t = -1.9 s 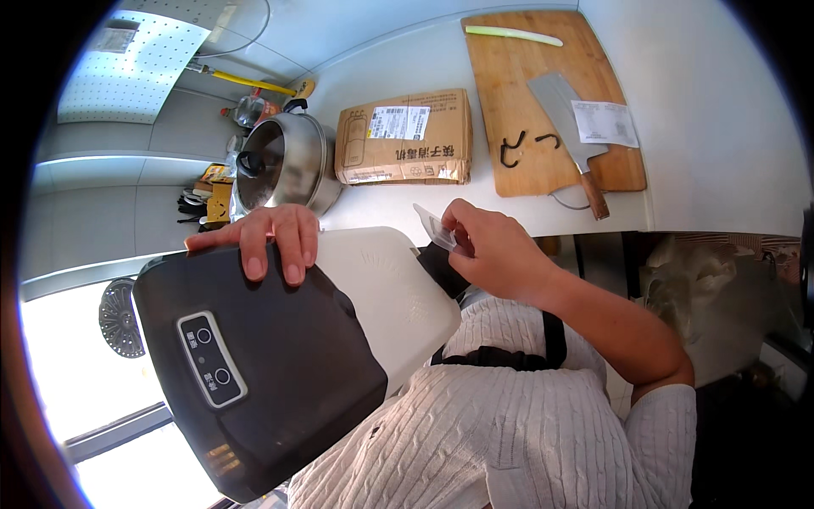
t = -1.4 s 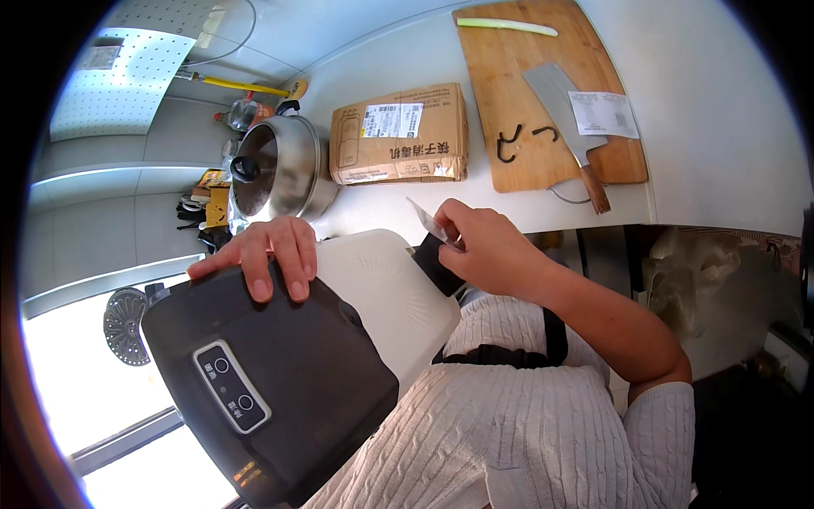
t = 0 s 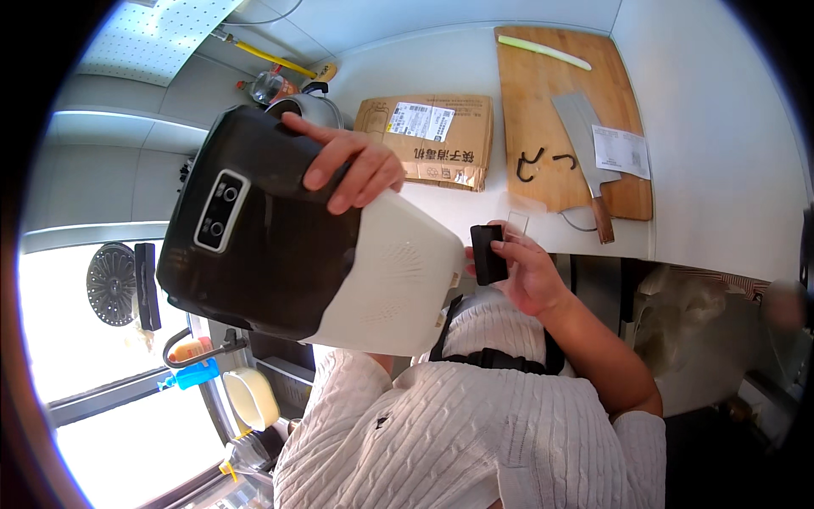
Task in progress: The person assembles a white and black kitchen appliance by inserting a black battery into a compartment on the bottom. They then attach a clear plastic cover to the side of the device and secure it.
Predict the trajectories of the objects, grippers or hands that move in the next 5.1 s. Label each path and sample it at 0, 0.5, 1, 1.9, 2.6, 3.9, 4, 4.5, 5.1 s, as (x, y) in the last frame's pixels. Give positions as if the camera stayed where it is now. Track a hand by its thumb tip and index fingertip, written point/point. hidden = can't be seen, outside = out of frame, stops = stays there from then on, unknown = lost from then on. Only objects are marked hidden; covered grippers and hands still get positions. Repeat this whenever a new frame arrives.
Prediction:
white and black chopstick sterilizer: (318, 248) (308, 217) (293, 211) (338, 225) hidden hidden hidden hidden hidden
small black battery-like insert: (488, 255) (470, 268) (445, 296) (478, 390) (536, 388) (533, 358) (530, 357) (522, 358) (517, 350)
clear plastic cover plate: (516, 229) (500, 246) (451, 254) (484, 375) (574, 408) (586, 368) (578, 368) (568, 375) (554, 322)
left hand: (313, 164)/(292, 122) (289, 129)/(277, 88) (279, 113)/(273, 77) (321, 134)/(339, 97) unknown
right hand: (496, 244)/(484, 227) (480, 256)/(472, 240) (444, 286)/(433, 267) (478, 392)/(469, 364) (568, 399)/(561, 397) (572, 350)/(566, 350) (569, 349)/(564, 349) (561, 356)/(553, 354) (537, 339)/(550, 303)

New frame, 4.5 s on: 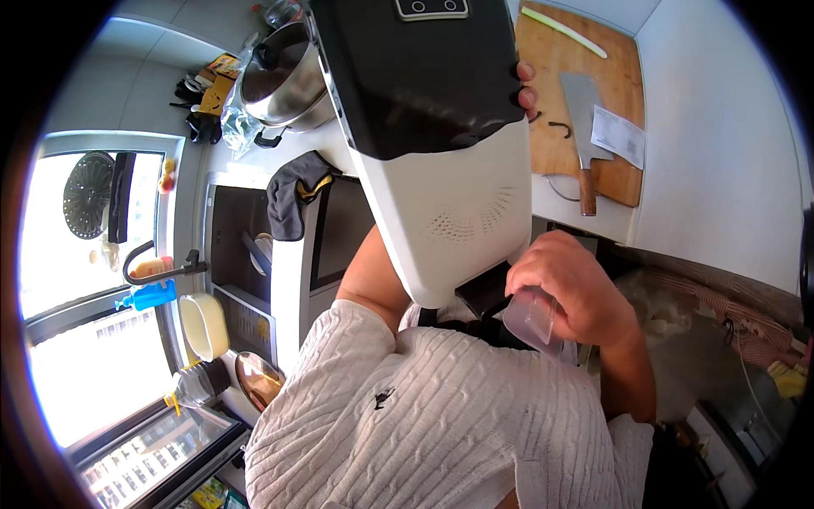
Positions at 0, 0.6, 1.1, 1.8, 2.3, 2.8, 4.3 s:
white and black chopstick sterilizer: hidden hidden (405, 140) (440, 145) (463, 153) (471, 166) (438, 115)
small black battery-like insert: (486, 290) (481, 287) (451, 232) (457, 188) (471, 188) (482, 195) (483, 229)
clear plastic cover plate: (534, 319) (525, 263) (558, 219) (556, 228) (582, 235) (585, 259) (518, 240)
right hand: (528, 298)/(521, 290) (504, 282)/(524, 240) (511, 243)/(535, 199) (556, 201)/(535, 182) (588, 226)/(563, 206) (574, 266)/(574, 253) (502, 267)/(502, 254)

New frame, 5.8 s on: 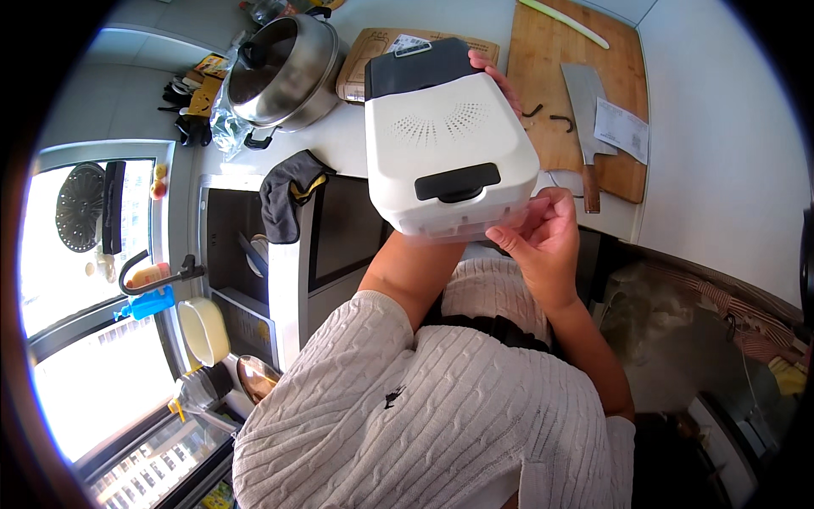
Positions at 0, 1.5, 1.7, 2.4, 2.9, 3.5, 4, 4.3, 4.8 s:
white and black chopstick sterilizer: (443, 137) (450, 135) (446, 133) (441, 139) (449, 136) (469, 138) (480, 143) (480, 152) (472, 147)
small black battery-like insert: (457, 182) (467, 161) (469, 157) (463, 180) (464, 183) (486, 204) (461, 226) (459, 238) (462, 230)
clear plastic cover plate: (471, 225) (476, 200) (475, 202) (463, 216) (468, 214) (506, 222) (514, 241) (518, 272) (518, 256)
left hand: (458, 78)/(469, 55) (435, 100)/(473, 79) (434, 94)/(473, 70) (438, 100)/(482, 78) (432, 127)/(470, 118) (446, 176)/(465, 167) (428, 198)/(464, 191) (425, 207)/(462, 197) (422, 204)/(460, 191)
right hand: (490, 232)/(530, 202) (492, 200)/(524, 186) (501, 198)/(519, 175) (494, 212)/(522, 166) (501, 207)/(520, 176) (520, 223)/(547, 197) (523, 251)/(555, 239) (541, 283)/(564, 277) (560, 251)/(569, 244)

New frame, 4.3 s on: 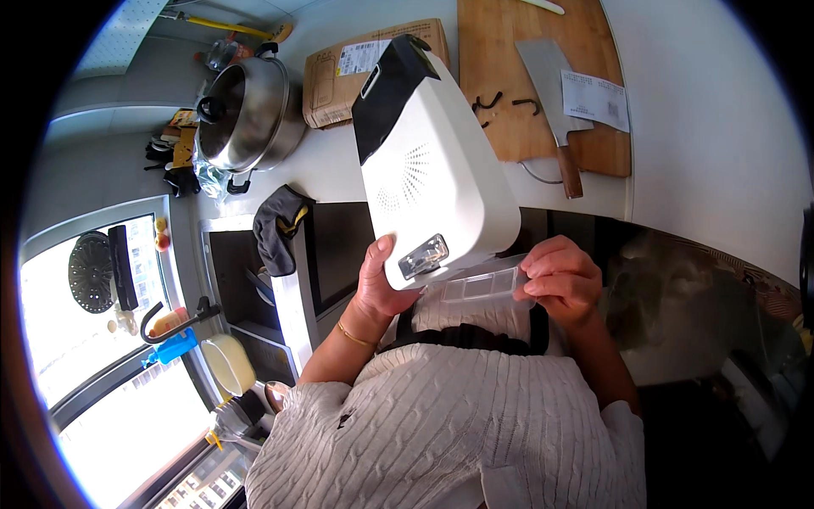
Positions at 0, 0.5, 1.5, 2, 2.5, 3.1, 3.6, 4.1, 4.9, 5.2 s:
white and black chopstick sterilizer: (430, 165) (419, 163) (393, 163) (400, 164) (392, 162) (383, 159) (385, 162) (399, 158) (415, 163) (409, 163)
small black battery-like insert: (424, 257) (424, 250) (404, 228) (409, 233) (398, 234) (385, 234) (383, 237) (399, 233) (399, 242) (387, 232)
clear plastic cover plate: (481, 288) (482, 269) (496, 253) (500, 254) (490, 247) (478, 244) (477, 244) (489, 274) (486, 226) (469, 221)
left hand: (379, 237)/(423, 213) (375, 235)/(420, 208) (358, 225)/(397, 197) (366, 230)/(407, 199) unknown
right hand: (509, 295)/(531, 287) (530, 255)/(535, 249) (500, 218)/(485, 197) (489, 249)/(490, 217) (490, 254)/(478, 225) (487, 266)/(473, 234) (490, 253)/(483, 222) (493, 257)/(474, 243) (484, 224)/(474, 225) (472, 229)/(471, 234)

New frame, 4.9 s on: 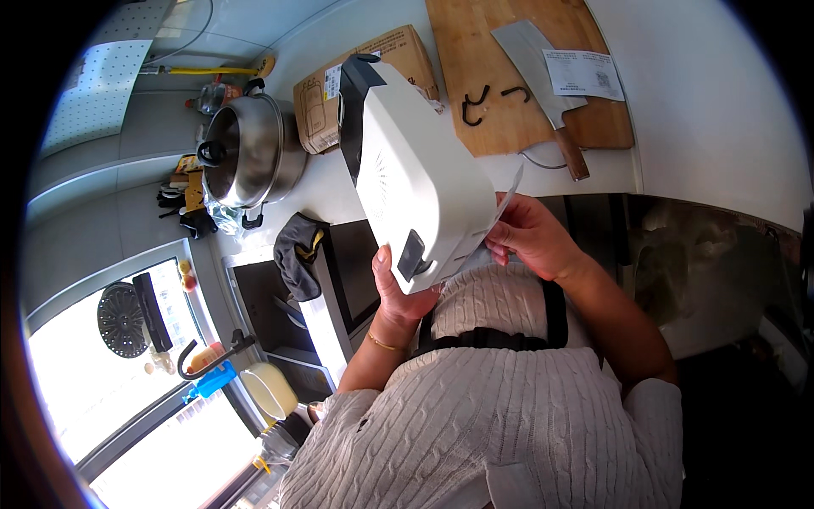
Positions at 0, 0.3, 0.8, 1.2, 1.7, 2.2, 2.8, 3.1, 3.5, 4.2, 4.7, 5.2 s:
small black battery-like insert: (411, 255) (397, 247) (385, 245) (393, 243) (395, 243) (387, 242) (387, 242) (389, 242) (393, 241) (392, 239) (404, 231) (405, 225)
clear plastic cover plate: (490, 227) (472, 224) (456, 227) (451, 230) (453, 235) (458, 237) (454, 235) (455, 238) (459, 237) (454, 234) (461, 235) (468, 221)
left hand: (368, 243)/(422, 210) (364, 239)/(422, 202) (374, 232)/(435, 207) (380, 232)/(440, 208) (371, 237)/(435, 209) (385, 225)/(427, 213) (384, 227)/(428, 213) (385, 230)/(432, 210) (383, 230)/(439, 210) (389, 227)/(439, 212) (385, 226)/(442, 211) (384, 224)/(442, 207)
right hand: (487, 225)/(479, 227) (476, 232)/(478, 237) (460, 249)/(466, 250) (455, 252)/(462, 253) (459, 253)/(467, 260) (467, 253)/(480, 256) (461, 252)/(481, 258) (461, 256)/(477, 261) (459, 253)/(468, 255) (455, 250)/(465, 248) (454, 243)/(460, 218) (461, 237)/(464, 212)

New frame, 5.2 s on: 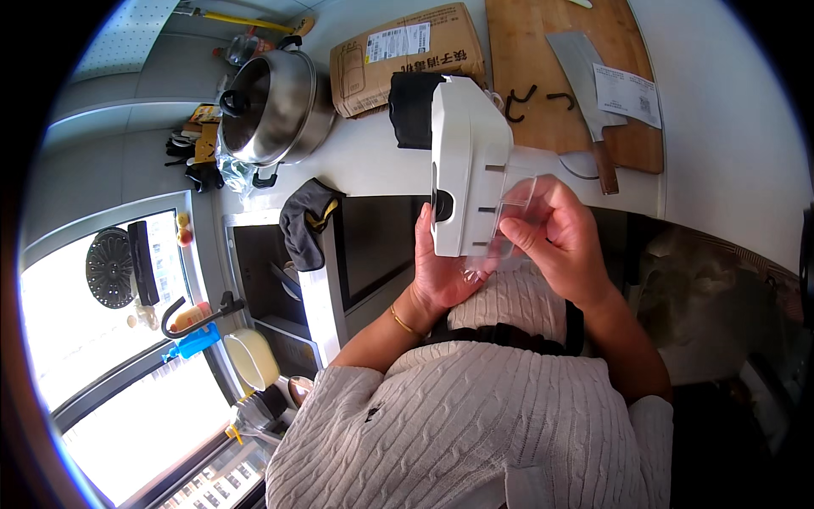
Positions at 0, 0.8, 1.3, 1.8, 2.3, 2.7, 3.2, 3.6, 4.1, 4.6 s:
clear plastic cover plate: (516, 211) (527, 201) (527, 200) (523, 202) (526, 197) (509, 203) (544, 209) (565, 212) (542, 222) (542, 223)
right hand: (508, 226)/(513, 202) (515, 216)/(518, 194) (517, 214)/(517, 190) (521, 210)/(516, 190) (520, 216)/(523, 191) (526, 206)/(520, 201) (544, 193)/(533, 193) (590, 177)/(527, 152) (571, 184)/(522, 164) (564, 189)/(542, 160)

